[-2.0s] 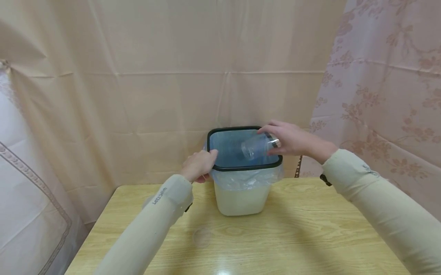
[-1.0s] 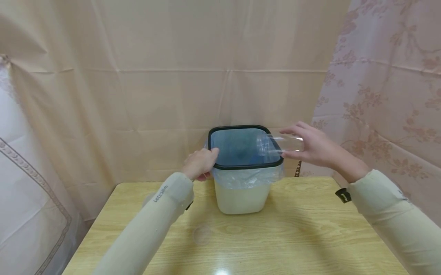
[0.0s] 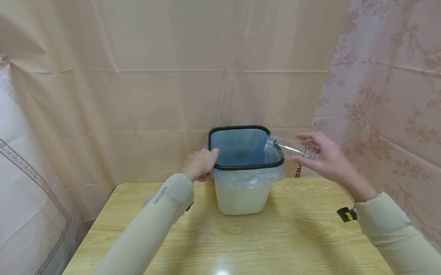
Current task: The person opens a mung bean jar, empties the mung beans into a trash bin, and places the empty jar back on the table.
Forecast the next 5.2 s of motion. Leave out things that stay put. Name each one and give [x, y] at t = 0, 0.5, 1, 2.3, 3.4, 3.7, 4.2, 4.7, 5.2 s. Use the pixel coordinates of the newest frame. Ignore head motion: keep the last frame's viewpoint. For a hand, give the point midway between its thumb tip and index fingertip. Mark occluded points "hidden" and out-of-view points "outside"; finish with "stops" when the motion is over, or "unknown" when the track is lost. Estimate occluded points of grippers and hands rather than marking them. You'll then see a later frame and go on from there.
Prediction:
empty clear plastic jar: [289, 148] [292, 150] [296, 152] [306, 168] [306, 175] [304, 181] [299, 190] [297, 195] [297, 196]
right hand: [294, 148] [297, 150] [298, 153] [301, 165] [305, 174] [302, 178] [299, 183] [297, 192] [297, 194]

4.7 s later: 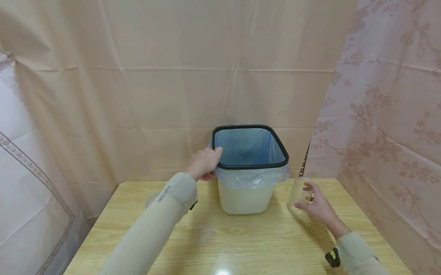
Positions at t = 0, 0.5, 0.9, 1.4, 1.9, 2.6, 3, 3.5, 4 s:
left hand: [218, 159] [218, 158] [218, 159] [218, 159] [218, 158] [218, 159] [218, 159] [217, 154] [219, 142]
right hand: [300, 193] [301, 194] [300, 195] [299, 196] [298, 196] [298, 197] [301, 195] [301, 188] [294, 185]

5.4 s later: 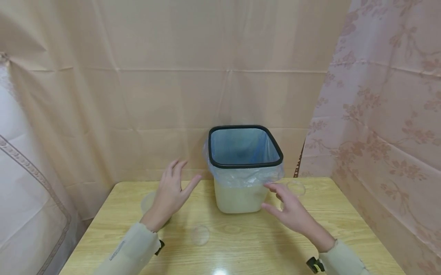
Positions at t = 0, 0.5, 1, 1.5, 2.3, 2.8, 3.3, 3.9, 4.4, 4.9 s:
clear jar of mung beans: [158, 213] [158, 213] [158, 213] [158, 213] [159, 212] [159, 211] [159, 212] [161, 214] [170, 214] [180, 216]
translucent round jar lid: [151, 202] [151, 202] [151, 202] [151, 202] [151, 202] [157, 201] [157, 202] [160, 204] [169, 205] [183, 207]
left hand: [193, 169] [180, 178] [164, 189] [152, 202] [152, 209] [157, 210] [158, 210] [161, 212] [170, 213] [184, 214]
right hand: [264, 194] [258, 196] [254, 199] [253, 201] [248, 204] [246, 207] [243, 211] [236, 213] [229, 214] [225, 214]

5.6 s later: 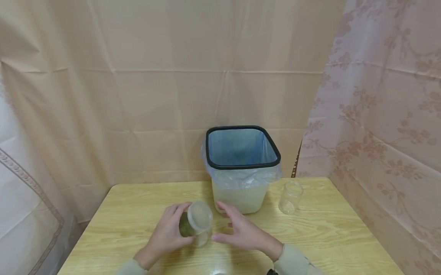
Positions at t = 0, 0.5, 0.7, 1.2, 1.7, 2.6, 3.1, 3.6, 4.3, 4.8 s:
clear jar of mung beans: [192, 222] [203, 227] [205, 227] [207, 230] [209, 232] [210, 240] stops
translucent round jar lid: [200, 216] [213, 221] [217, 224] [220, 226] [221, 228] [224, 234] stops
left hand: [194, 221] [205, 225] [207, 226] [210, 228] [212, 229] [214, 236] stops
right hand: [216, 217] [215, 220] [216, 221] [218, 221] [218, 222] [221, 228] [223, 226] [224, 232] [223, 223] [222, 225]

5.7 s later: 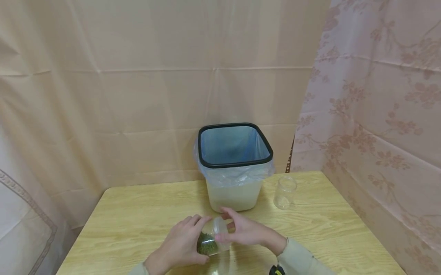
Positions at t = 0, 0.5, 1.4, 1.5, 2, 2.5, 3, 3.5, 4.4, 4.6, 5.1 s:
clear jar of mung beans: [207, 239] [208, 239] [210, 243] [209, 240] [210, 239] [209, 239] [208, 238] [208, 235] [207, 231] stops
translucent round jar lid: [221, 233] [222, 233] [225, 235] [223, 234] [225, 233] [224, 231] [222, 229] [223, 228] [227, 224] [229, 224] [232, 225]
left hand: [211, 237] [212, 238] [215, 241] [214, 239] [215, 239] [215, 238] [212, 236] [213, 235] [209, 231] stops
right hand: [219, 221] [219, 226] [221, 232] [219, 224] [218, 225] [219, 226] [217, 222] [217, 221] [222, 219] [224, 220] [228, 220]

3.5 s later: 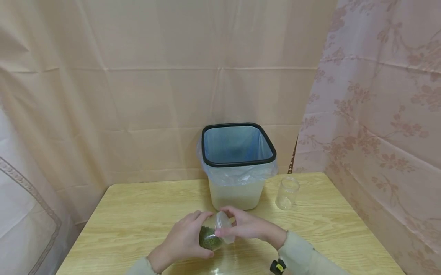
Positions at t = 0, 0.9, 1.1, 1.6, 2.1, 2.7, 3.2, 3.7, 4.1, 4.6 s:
translucent round jar lid: [225, 227] [229, 223] [231, 223] [234, 224] [236, 227] [237, 232] [240, 232] stops
right hand: [219, 219] [224, 218] [226, 219] [230, 219] [231, 222] [233, 226] [235, 226] [235, 226] [239, 226] [244, 229]

